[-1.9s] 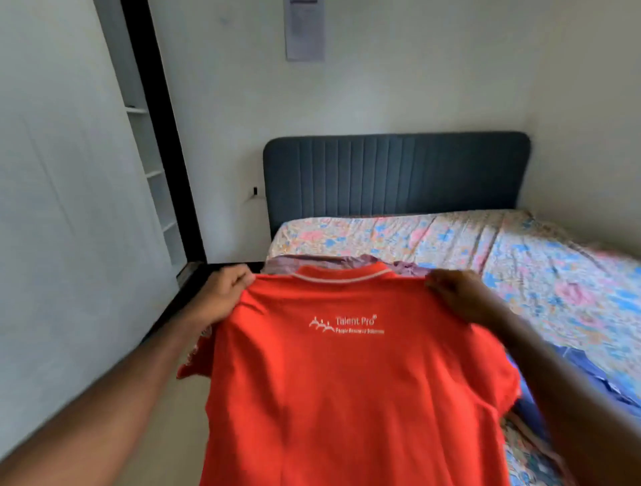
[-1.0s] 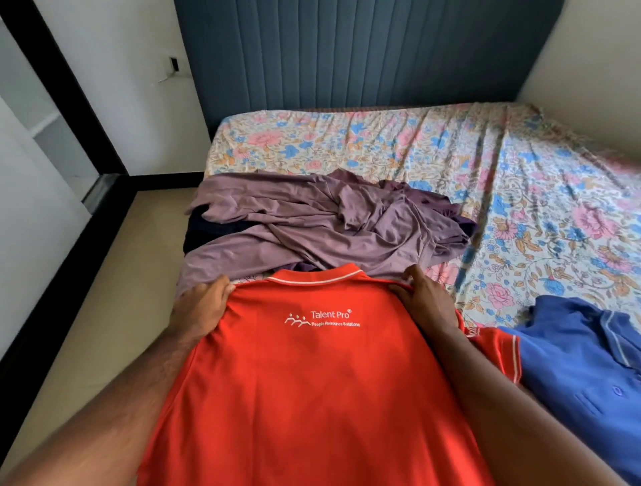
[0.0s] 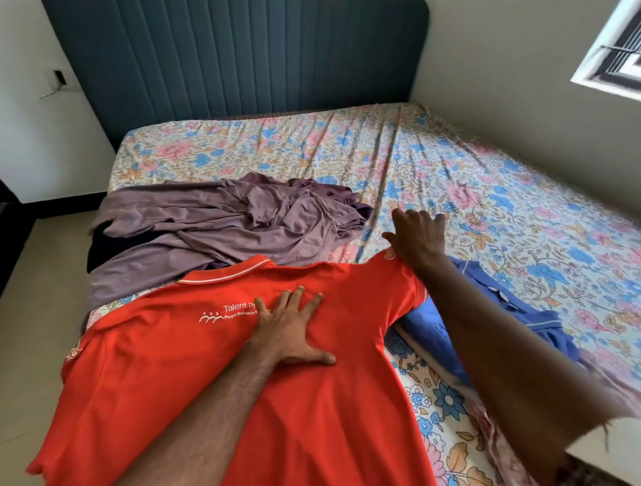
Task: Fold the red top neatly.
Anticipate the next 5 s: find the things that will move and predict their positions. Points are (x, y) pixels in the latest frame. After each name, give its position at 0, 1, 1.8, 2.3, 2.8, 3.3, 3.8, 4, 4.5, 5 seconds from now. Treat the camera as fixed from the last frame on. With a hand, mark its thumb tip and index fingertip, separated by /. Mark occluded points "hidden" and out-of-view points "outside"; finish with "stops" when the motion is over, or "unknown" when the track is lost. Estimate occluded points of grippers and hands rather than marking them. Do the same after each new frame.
red polo shirt: (265, 421) outside outside outside outside outside outside outside outside outside
left hand: (335, 359)/(319, 290) outside/(386, 463) outside outside outside outside outside outside outside outside
right hand: (383, 231)/(401, 222) outside outside outside outside outside outside outside outside outside

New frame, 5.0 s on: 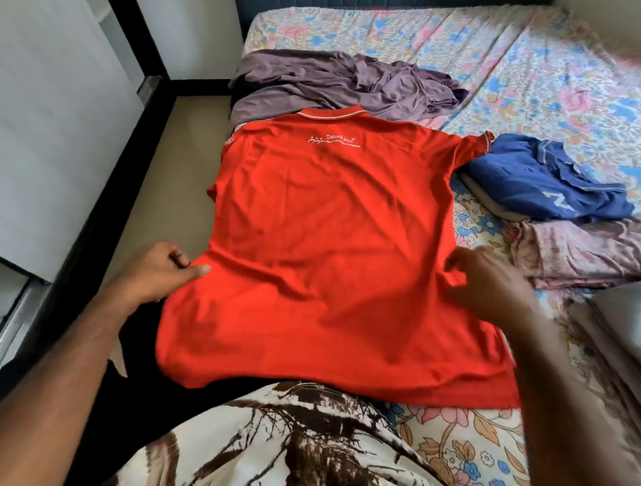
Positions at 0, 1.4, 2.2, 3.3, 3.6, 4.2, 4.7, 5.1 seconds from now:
red polo shirt: (330, 246) (346, 195) (346, 220) (379, 224) (378, 230) (376, 235) (381, 225) (357, 206)
left hand: (207, 270)/(185, 273) (239, 233)/(228, 209) (327, 235)/(324, 204) (340, 345)/(361, 304) (330, 310)/(334, 298) (360, 212)/(358, 193) (372, 205)/(369, 167) (361, 115)/(364, 141)
right hand: (452, 291)/(446, 272) (218, 133)/(214, 138) (350, 152)/(369, 140) (323, 259)/(327, 230) (325, 274)/(329, 239) (447, 167)/(451, 179) (447, 138)/(462, 150) (392, 121)/(393, 101)

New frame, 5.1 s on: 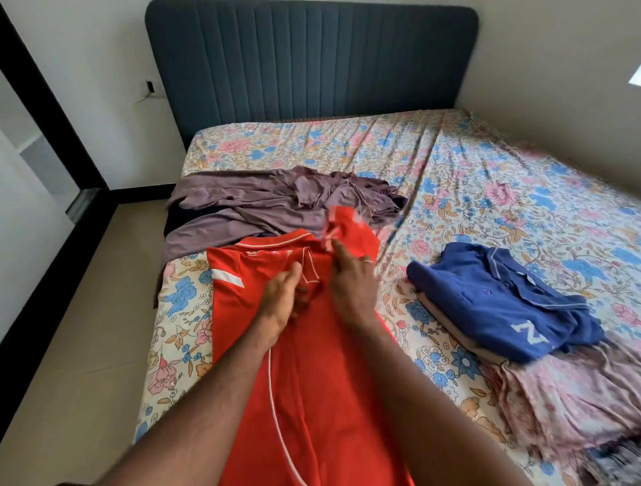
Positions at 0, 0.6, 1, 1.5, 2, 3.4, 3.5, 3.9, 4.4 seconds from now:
red polo shirt: (311, 366) (309, 393) (297, 399) (296, 419) (293, 467) (286, 416) (288, 412) (288, 407) (290, 424)
left hand: (301, 260)/(308, 282) (272, 297)/(267, 292) (260, 297)/(252, 288) (280, 330)/(248, 315) outside outside (238, 483)/(231, 484) (193, 463)/(204, 467) outside
right hand: (336, 259)/(333, 237) (361, 399)/(366, 385) (346, 453)/(348, 416) outside outside outside/(372, 471) outside/(375, 444) (382, 434)/(382, 450) (379, 485)/(386, 458)

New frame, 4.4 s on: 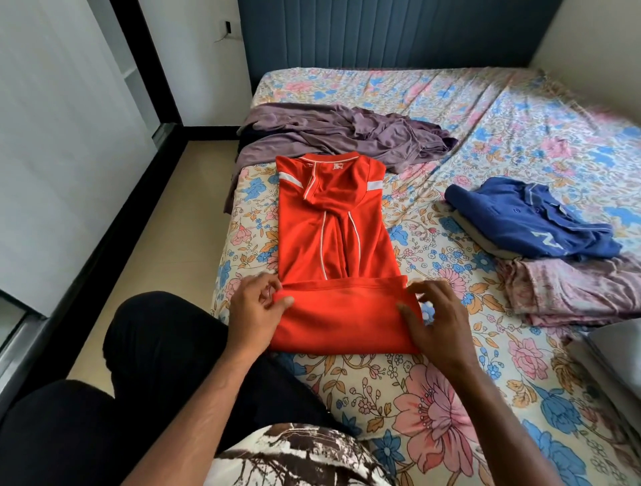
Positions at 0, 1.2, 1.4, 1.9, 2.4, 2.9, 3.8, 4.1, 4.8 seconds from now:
red polo shirt: (339, 256) (332, 221) (328, 231) (330, 185) (330, 193) (330, 199) (383, 84) (342, 198) (297, 234)
left hand: (291, 300)/(281, 293) (280, 263)/(278, 266) (278, 264)/(279, 277) (276, 167)/(276, 178) (291, 156)/(283, 159) (288, 162)/(277, 170) (324, 116)/(327, 99) (284, 194)/(295, 184) (223, 226)/(228, 231)
right hand: (398, 304)/(405, 291) (422, 259)/(416, 261) (409, 259)/(404, 270) (395, 173)/(392, 178) (377, 165)/(381, 172) (375, 171)/(381, 180) (422, 107)/(442, 93) (327, 249)/(316, 240) (263, 192)/(276, 202)

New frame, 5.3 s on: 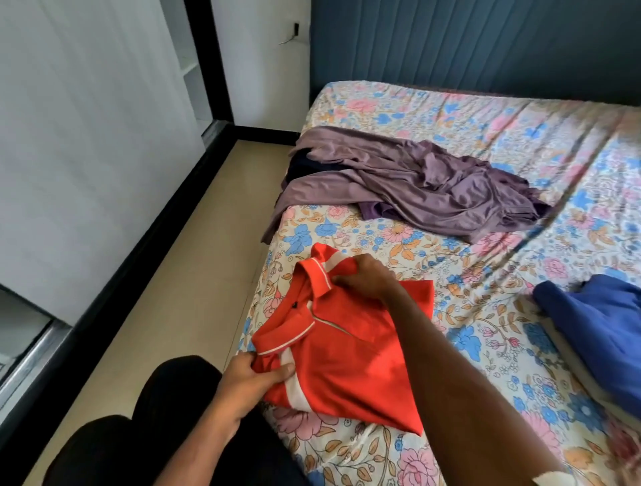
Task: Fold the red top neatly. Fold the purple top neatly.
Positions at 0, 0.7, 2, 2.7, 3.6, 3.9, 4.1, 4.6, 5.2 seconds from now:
red polo shirt: (346, 346) (439, 314) outside stops
light purple long-sleeved top: (406, 185) (406, 185) (406, 185) (406, 185) (389, 240) (380, 257) (371, 241) (363, 244) (367, 251)
left hand: (300, 368)/(287, 356) (357, 275)/(349, 262) (636, 326)/outside (429, 225)/(427, 222) (381, 280)/(378, 280) (387, 358)/(391, 298) (446, 358)/(443, 330) (371, 313)/(369, 315) (379, 320)/(360, 334)
right hand: (329, 279)/(348, 269) (477, 265)/(482, 253) outside (429, 232)/(430, 213) (432, 347)/(431, 362) (465, 355)/(474, 326) (430, 353)/(427, 330) (398, 338)/(413, 310) (408, 329)/(409, 338)

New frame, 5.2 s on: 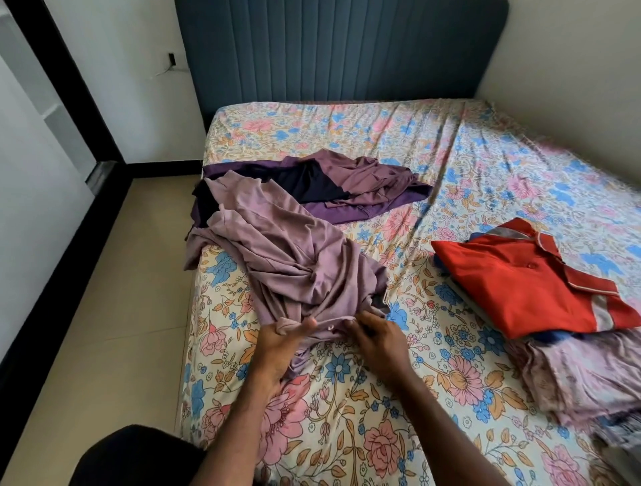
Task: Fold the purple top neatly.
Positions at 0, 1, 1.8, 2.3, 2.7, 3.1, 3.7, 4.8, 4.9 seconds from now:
light purple long-sleeved top: (295, 261) (300, 262) (296, 253) (338, 220) (321, 157) (259, 110) (290, 116) (272, 140) (279, 150)
left hand: (316, 321)/(303, 340) (282, 315)/(303, 325) (356, 308)/(382, 291) (382, 57)/(373, 52) (252, 59)/(260, 56) outside outside outside outside
right hand: (345, 321)/(349, 329) (363, 324)/(382, 301) (369, 322)/(359, 317) (530, 72)/(484, 120) outside outside outside outside outside

